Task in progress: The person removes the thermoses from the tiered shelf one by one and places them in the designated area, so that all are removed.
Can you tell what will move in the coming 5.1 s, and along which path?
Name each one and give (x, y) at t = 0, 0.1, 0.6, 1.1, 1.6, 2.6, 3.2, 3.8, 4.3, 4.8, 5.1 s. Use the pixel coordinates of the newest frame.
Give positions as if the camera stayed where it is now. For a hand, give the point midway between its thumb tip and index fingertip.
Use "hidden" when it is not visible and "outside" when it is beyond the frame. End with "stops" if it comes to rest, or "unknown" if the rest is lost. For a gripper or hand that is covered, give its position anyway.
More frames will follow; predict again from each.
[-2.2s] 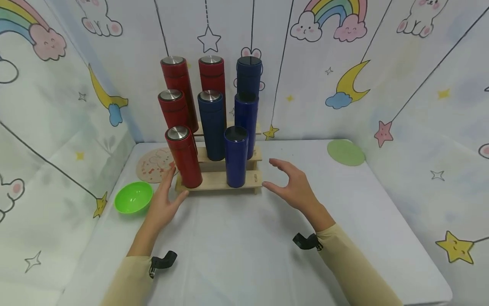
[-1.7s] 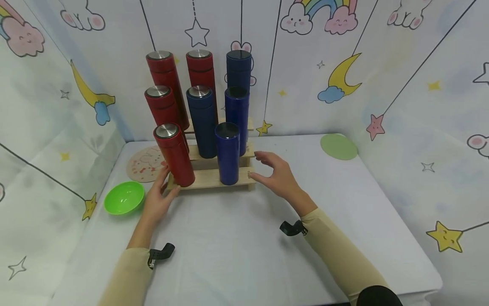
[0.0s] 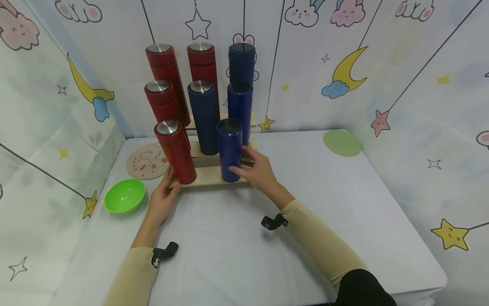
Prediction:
glossy blue thermos: (230, 151) (230, 151) (237, 152) (251, 145) (266, 138) (284, 120) (279, 123) (276, 128) stops
right hand: (234, 158) (234, 158) (241, 158) (254, 153) (268, 146) (284, 128) (279, 130) (277, 133) stops

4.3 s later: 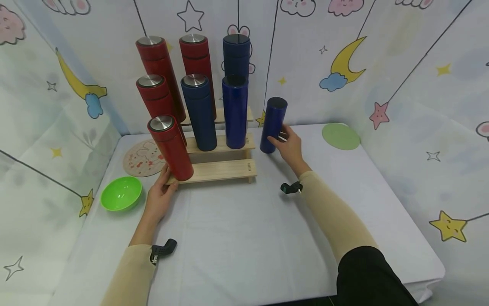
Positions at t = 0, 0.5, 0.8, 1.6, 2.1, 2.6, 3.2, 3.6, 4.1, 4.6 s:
right hand: (274, 130) (274, 130) (276, 130) (277, 132) (254, 137) (232, 148) (210, 150) (192, 152) (182, 150) (178, 150)

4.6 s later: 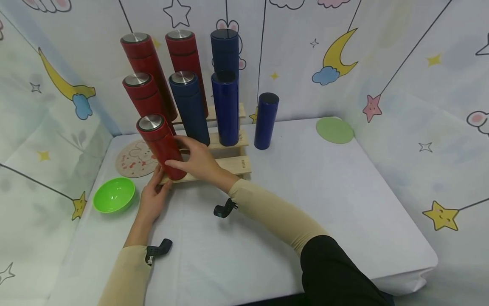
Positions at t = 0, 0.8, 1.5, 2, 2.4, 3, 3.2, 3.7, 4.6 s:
red thermos with steel cap: (163, 148) (164, 149) (199, 142) (220, 136) (237, 132) (259, 126) (264, 124) (280, 119) (284, 117)
right hand: (169, 150) (170, 152) (202, 145) (224, 140) (241, 136) (263, 131) (270, 129) (286, 123) (289, 118)

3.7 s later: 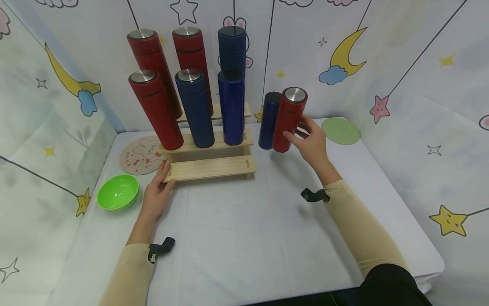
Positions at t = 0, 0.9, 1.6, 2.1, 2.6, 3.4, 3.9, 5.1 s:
right hand: (292, 123) (295, 118) (296, 119) (296, 119) (298, 119) (291, 117) (269, 116) (237, 111)

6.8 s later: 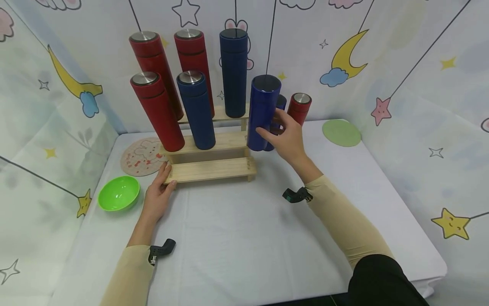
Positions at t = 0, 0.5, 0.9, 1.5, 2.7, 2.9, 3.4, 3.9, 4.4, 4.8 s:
glossy blue thermos: (262, 113) (278, 115) (300, 115) (317, 115) (315, 118) stops
right hand: (264, 117) (283, 121) (305, 120) (321, 117) (319, 120) (319, 122) (319, 123) (331, 110) (329, 99) (290, 102)

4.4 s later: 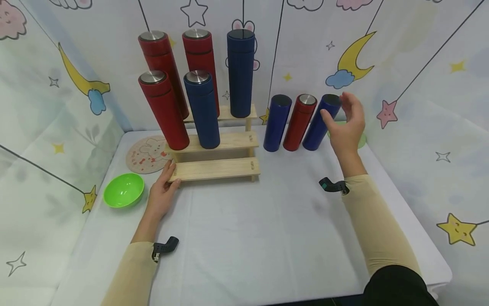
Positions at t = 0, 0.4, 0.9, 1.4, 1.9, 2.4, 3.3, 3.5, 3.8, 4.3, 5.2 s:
matte navy thermos with steel cap: (202, 110) (202, 110) (202, 110) (202, 110) (202, 110) (203, 110) (206, 110) (210, 110) (219, 108) (237, 110) (272, 112)
right hand: (335, 100) (296, 103) (257, 110) (231, 113) (218, 116) (209, 117) (210, 116) (215, 116) (222, 115) (239, 117) (274, 119)

